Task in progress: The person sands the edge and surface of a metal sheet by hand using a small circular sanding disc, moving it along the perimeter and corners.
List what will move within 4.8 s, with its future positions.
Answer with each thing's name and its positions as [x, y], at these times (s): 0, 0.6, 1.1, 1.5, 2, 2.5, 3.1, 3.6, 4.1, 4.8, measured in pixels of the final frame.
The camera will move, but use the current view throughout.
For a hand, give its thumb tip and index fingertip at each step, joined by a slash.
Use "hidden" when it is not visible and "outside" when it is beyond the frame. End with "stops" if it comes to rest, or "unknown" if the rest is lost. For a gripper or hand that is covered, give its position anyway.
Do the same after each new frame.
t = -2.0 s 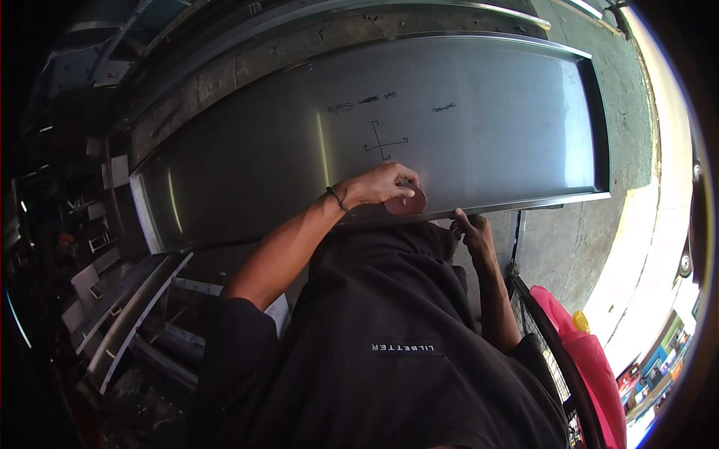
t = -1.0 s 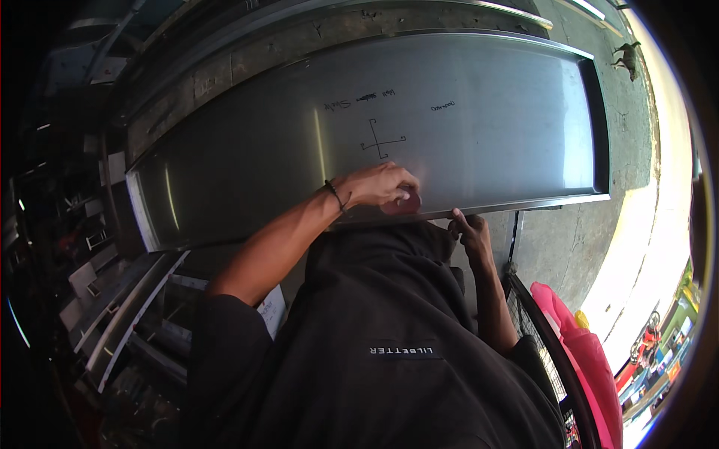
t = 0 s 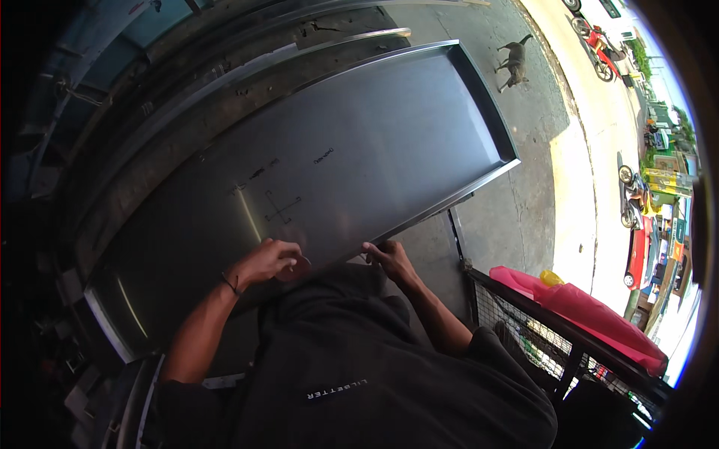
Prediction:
round reddish-brown sanding disc: [293, 268] [322, 252] [344, 240] [280, 275] [264, 285] [262, 286] [266, 286] [282, 275] [278, 277] [258, 273]
left hand: [302, 260]/[306, 258] [321, 244]/[323, 241] [338, 236]/[339, 234] [281, 266]/[283, 263] [267, 275]/[270, 274] [267, 275]/[269, 272] [270, 275]/[272, 274] [288, 264]/[291, 262] [282, 269]/[287, 266] [253, 268]/[257, 263]
right hand: [366, 241]/[371, 256] [373, 238]/[376, 252] [372, 237]/[375, 250] [374, 236]/[375, 250] [374, 236]/[377, 251] [371, 238]/[374, 252] [367, 238]/[373, 253] [367, 239]/[371, 251] [369, 237]/[372, 250] [372, 238]/[382, 238]

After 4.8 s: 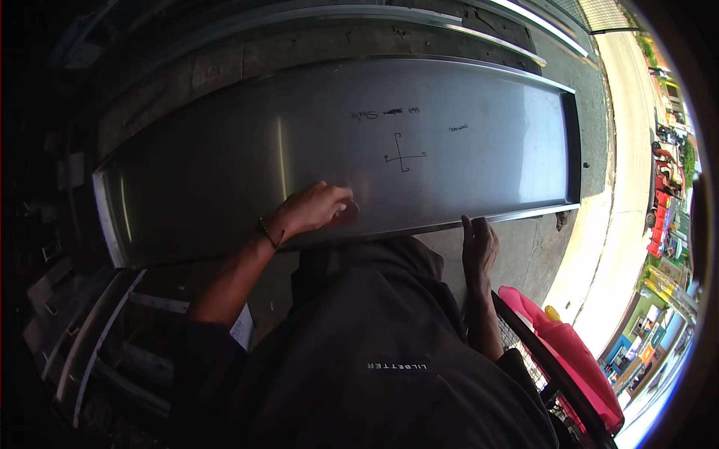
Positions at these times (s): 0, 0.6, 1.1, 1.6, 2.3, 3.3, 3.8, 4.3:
round reddish-brown sanding disc: [344, 212] [319, 203] [319, 205] [319, 205] [317, 207] [365, 211] [404, 207] [437, 219]
left hand: [342, 205]/[346, 202] [312, 195]/[314, 193] [313, 196]/[315, 194] [313, 195]/[314, 192] [311, 197]/[314, 197] [357, 203]/[356, 200] [405, 200]/[402, 196] [439, 223]/[440, 219]
right hand: [460, 219]/[464, 222] [383, 229]/[381, 225] [384, 215]/[392, 221] [386, 208]/[403, 223] [434, 199]/[442, 213] [445, 200]/[457, 214] [460, 204]/[465, 215] [490, 229]/[491, 218]

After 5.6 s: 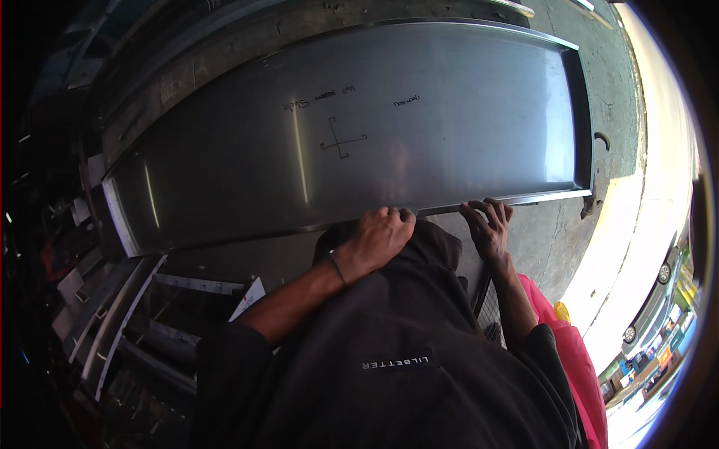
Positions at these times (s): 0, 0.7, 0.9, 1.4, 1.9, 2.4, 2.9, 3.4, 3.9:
round reddish-brown sanding disc: [406, 216] [356, 217] [367, 216] [426, 210] [469, 205] [486, 204] [496, 204] [536, 202] [541, 198]
left hand: [390, 224]/[390, 219] [356, 224]/[361, 218] [362, 224]/[367, 216] [424, 221]/[425, 209] [459, 217]/[462, 206] [474, 215]/[477, 203] [483, 216]/[485, 204] [520, 211]/[524, 199] [526, 211]/[531, 198]
right hand: [467, 214]/[465, 203] [469, 215]/[468, 204] [472, 215]/[471, 202] [587, 163]/[593, 155] [601, 177]/[597, 156] [607, 195]/[602, 161] [606, 195]/[601, 160] [605, 200]/[600, 163] [614, 213]/[606, 167]

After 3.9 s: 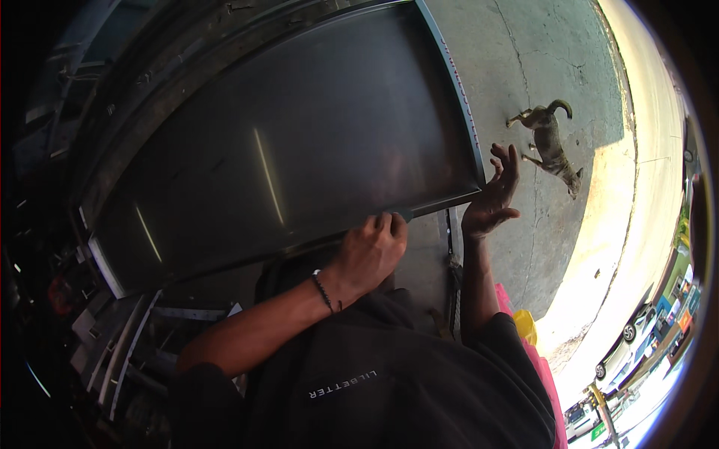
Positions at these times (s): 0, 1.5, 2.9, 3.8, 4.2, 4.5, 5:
round reddish-brown sanding disc: [401, 216] [440, 199] hidden hidden hidden hidden hidden
left hand: [377, 236]/[384, 219] [433, 212]/[438, 201] [443, 226]/[438, 214] [376, 236]/[378, 221] [401, 229]/[399, 218] [456, 211]/[454, 203] [453, 214]/[453, 206]
right hand: [524, 216]/[514, 144] [472, 190]/[475, 180] [487, 190]/[473, 185] [478, 192]/[466, 188] stops

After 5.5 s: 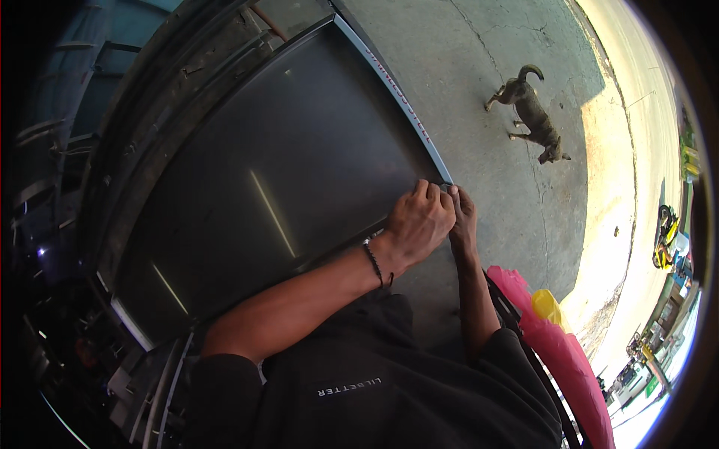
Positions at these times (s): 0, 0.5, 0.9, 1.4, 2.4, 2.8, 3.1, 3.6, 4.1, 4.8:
round reddish-brown sanding disc: [445, 189] hidden hidden hidden [424, 201] [390, 219] [365, 233] [325, 255] [313, 261] [298, 270]
left hand: [426, 211]/[427, 201] [428, 210]/[427, 201] [433, 210]/[433, 200] [435, 208]/[435, 195] [410, 222]/[410, 211] [429, 209]/[430, 199] [421, 218]/[420, 204] [316, 274]/[320, 263] [420, 242]/[415, 231] [287, 285]/[288, 273]

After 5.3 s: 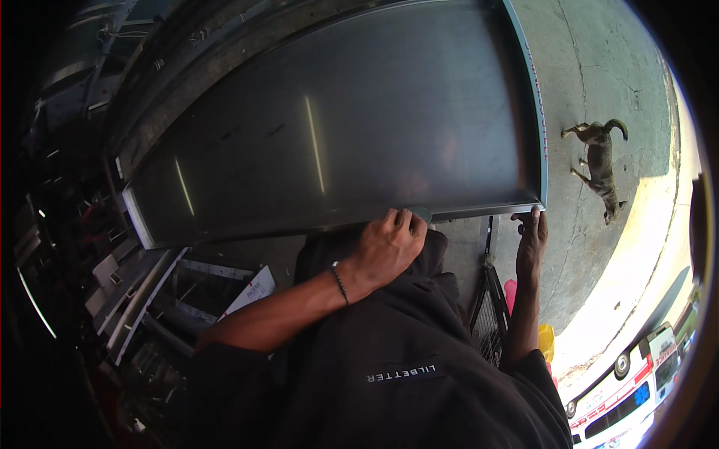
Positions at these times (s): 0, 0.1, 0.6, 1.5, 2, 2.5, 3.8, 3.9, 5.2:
round reddish-brown sanding disc: [420, 214] [405, 217] [385, 207] [382, 200] [367, 201] [374, 204] [351, 211] [368, 209] [423, 206]
left hand: [398, 231]/[403, 221] [381, 233]/[386, 223] [374, 198]/[372, 198] [379, 197]/[377, 195] [360, 198]/[366, 187] [370, 202]/[380, 190] [341, 208]/[351, 207] [360, 206]/[369, 204] [415, 203]/[421, 200]
right hand: [537, 208]/[524, 206] [538, 209]/[524, 206] [538, 208]/[524, 204] [537, 206]/[524, 204] [540, 205]/[526, 205] [552, 210]/[538, 208] [532, 209]/[521, 212] stops

